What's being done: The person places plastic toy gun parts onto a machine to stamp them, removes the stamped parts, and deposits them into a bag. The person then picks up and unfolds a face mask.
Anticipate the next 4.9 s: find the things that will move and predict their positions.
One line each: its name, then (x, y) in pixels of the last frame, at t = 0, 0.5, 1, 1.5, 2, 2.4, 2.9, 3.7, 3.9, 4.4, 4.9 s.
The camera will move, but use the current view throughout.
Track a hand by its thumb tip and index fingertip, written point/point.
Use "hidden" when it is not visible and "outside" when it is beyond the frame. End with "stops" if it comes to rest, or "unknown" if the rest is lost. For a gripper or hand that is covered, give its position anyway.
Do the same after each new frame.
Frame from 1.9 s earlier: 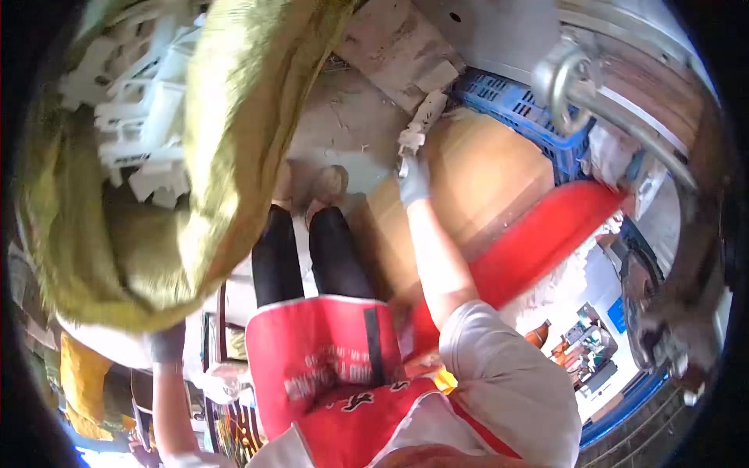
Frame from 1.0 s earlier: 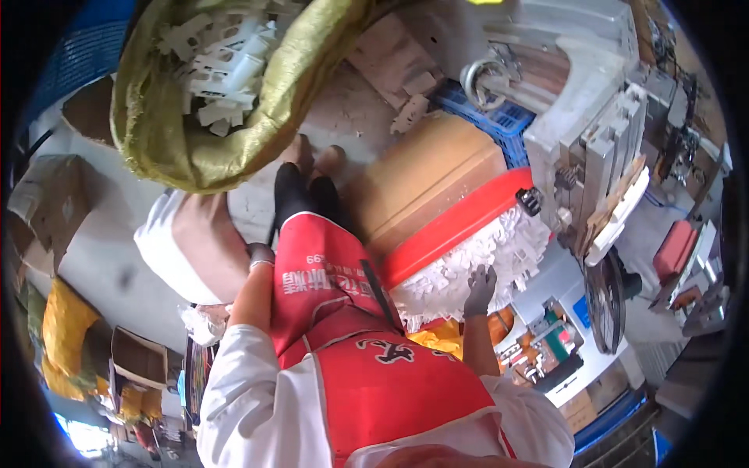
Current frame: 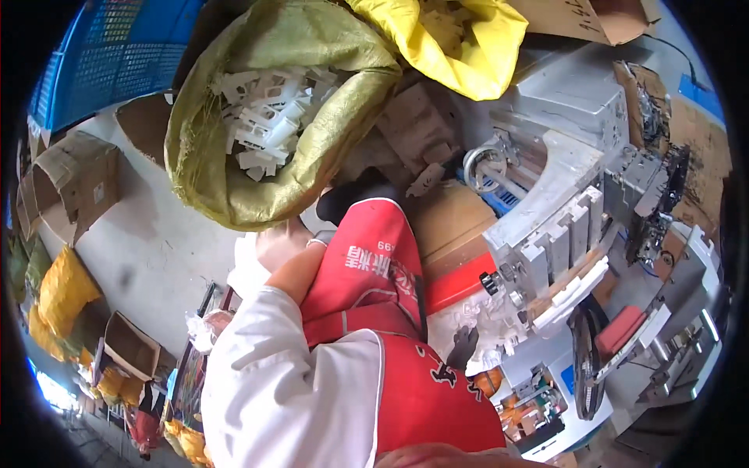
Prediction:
white plastic toy gun part: hidden hidden (491, 324) (474, 326) (474, 331) (476, 330) (540, 348) (568, 292) (569, 307) stops
white plastic toy gun part: (573, 292) (573, 292) (573, 292) (573, 292) (573, 292) (573, 292) (573, 292) (336, 135) (307, 128) (282, 106) hidden
left hand: (333, 236)/(331, 232) (318, 180)/(323, 177) (325, 172)/(338, 171) (313, 180)/(321, 166) (310, 188)/(305, 180) (272, 203)/(272, 195) (545, 262)/(578, 249) (289, 148)/(289, 117) (264, 145)/(258, 120) (265, 130)/(260, 106) (301, 179)/(305, 164)
right hand: (463, 327)/(469, 320) (484, 332)/(488, 325) (479, 336)/(482, 318) (462, 333)/(465, 316) (459, 335)/(465, 318) (462, 333)/(470, 328) (515, 349)/(534, 339) (546, 294)/(574, 292) (549, 316)/(573, 309) (517, 346)/(532, 338) (595, 459)/outside

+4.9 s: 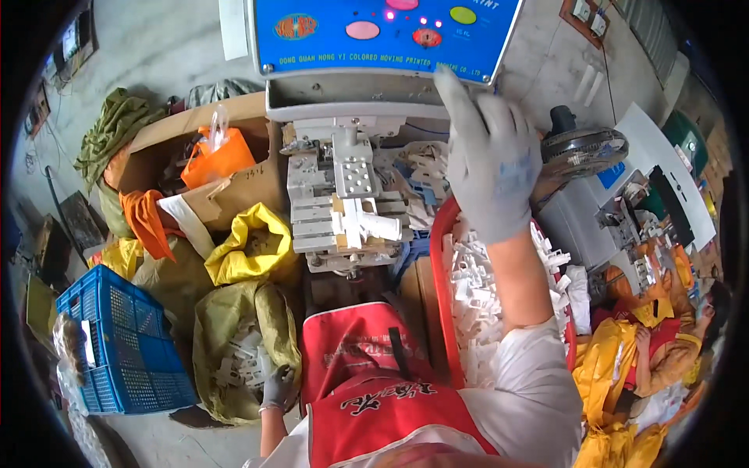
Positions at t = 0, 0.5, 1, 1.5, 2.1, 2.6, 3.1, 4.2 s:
left hand: (291, 373)/(287, 366) (279, 375)/(277, 371) (329, 347)/(325, 337) (333, 343)/(332, 336) (330, 343)/(330, 334) (329, 343)/(328, 339) stops
right hand: (459, 124)/(433, 79) (450, 107)/(424, 64) (362, 341)/(359, 327) stops

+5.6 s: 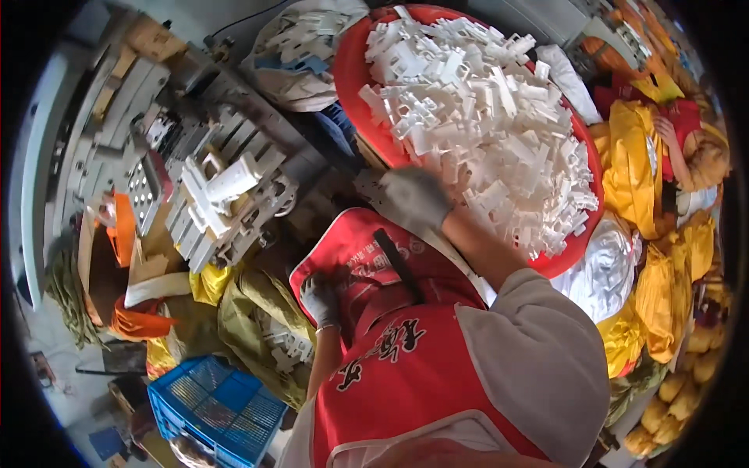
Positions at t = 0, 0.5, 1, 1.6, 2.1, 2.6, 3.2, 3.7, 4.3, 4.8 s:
white plastic toy gun part: hidden (421, 119) (478, 139) (478, 140) (492, 137) (389, 145) (386, 142) (382, 133) (412, 138) (404, 130)
left hand: (325, 281)/(325, 279) (327, 281)/(326, 278) (326, 278)/(324, 276) (337, 276)/(335, 272) (334, 280)/(333, 275) (320, 301)/(318, 295) (324, 291)/(327, 289) (306, 300)/(308, 295) outside (232, 271)/(214, 253)
right hand: (390, 193)/(387, 182) (437, 137)/(444, 110) (493, 162)/(498, 139) (491, 147)/(505, 130) (511, 138)/(519, 122) (419, 159)/(397, 154) (423, 159)/(391, 156) (416, 152)/(391, 145) (442, 148)/(415, 153) (430, 158)/(413, 137)

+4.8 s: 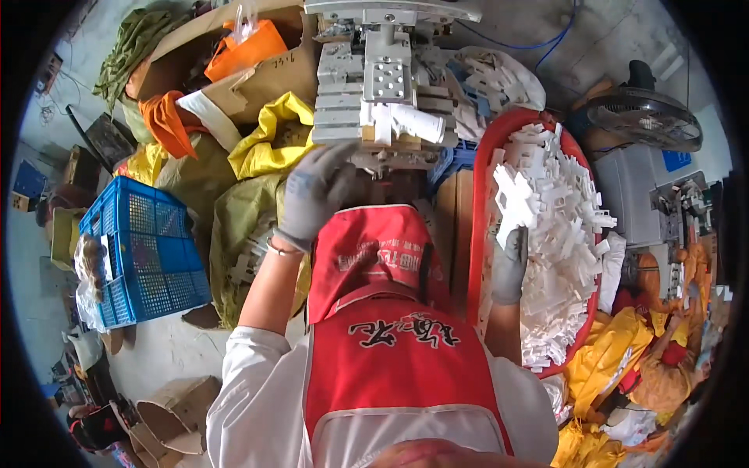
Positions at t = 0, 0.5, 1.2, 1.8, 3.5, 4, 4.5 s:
white plastic toy gun part: (398, 119) (399, 114) (293, 168) (271, 255) hidden hidden hidden
white plastic toy gun part: (515, 201) (512, 171) (411, 106) (390, 111) (397, 117) (287, 158) (268, 261)
left hand: (350, 169)/(355, 144) (366, 127)/(366, 104) (290, 194)/(278, 183) (256, 258)/(244, 252) (368, 124)/(369, 108) (270, 184)/(264, 175) (251, 259)/(243, 251)
right hand: (517, 230)/(514, 210) (512, 201)/(510, 181) (433, 134)/(427, 105) (441, 223)/(448, 206) (517, 224)/(524, 201) (424, 131)/(417, 102) (439, 204)/(441, 184)

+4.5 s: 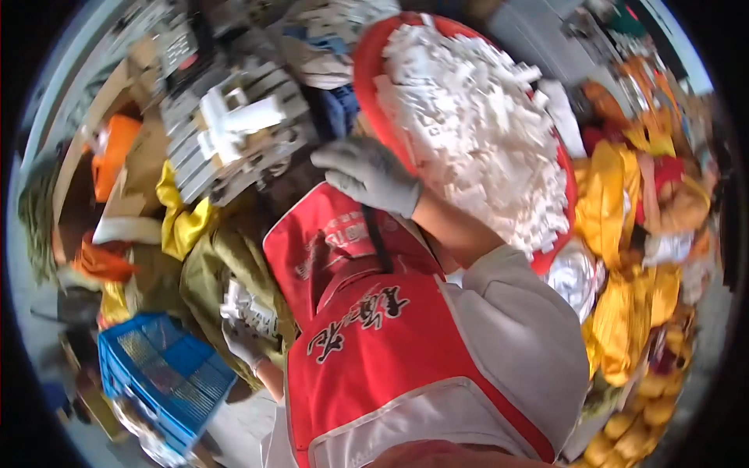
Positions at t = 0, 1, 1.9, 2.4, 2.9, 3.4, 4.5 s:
white plastic toy gun part: hidden (491, 132) (501, 119) (411, 86) (266, 105) (275, 88) (222, 124)
left hand: (235, 318)/(225, 316) (247, 289)/(244, 283) (214, 250)/(206, 238) (219, 153)/(208, 128) (194, 280)/(188, 274) (218, 317)/(212, 315) (232, 288)/(230, 281)
right hand: (333, 174)/(323, 154) (505, 143)/(504, 135) (510, 142)/(516, 132) (414, 113)/(407, 83) (274, 117)/(242, 109) (277, 117)/(244, 110) (481, 192)/(475, 188)

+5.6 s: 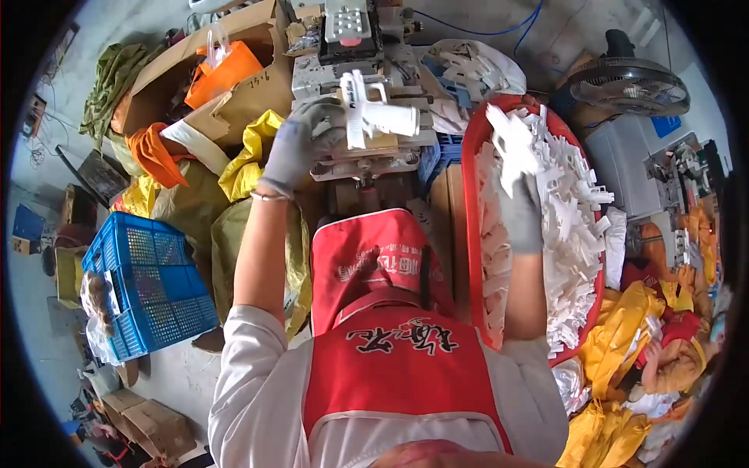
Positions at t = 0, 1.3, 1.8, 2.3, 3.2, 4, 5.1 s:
white plastic toy gun part: (514, 146) (363, 119) (363, 119) (363, 119) (357, 101) hidden hidden
white plastic toy gun part: hidden hidden (564, 251) (566, 253) (517, 157) (377, 121) (377, 121)
left hand: (336, 133)/(334, 112) (256, 249)/(255, 242) (258, 258)/(259, 252) (263, 242)/(263, 236) (326, 133)/(322, 110) (258, 248)/(257, 241) (276, 219)/(274, 210)
right hand: (519, 179)/(513, 159) (541, 268)/(549, 253) (549, 267)/(555, 252) (558, 266)/(558, 261) (541, 192)/(540, 178) (432, 164)/(441, 142) (518, 269)/(515, 260)

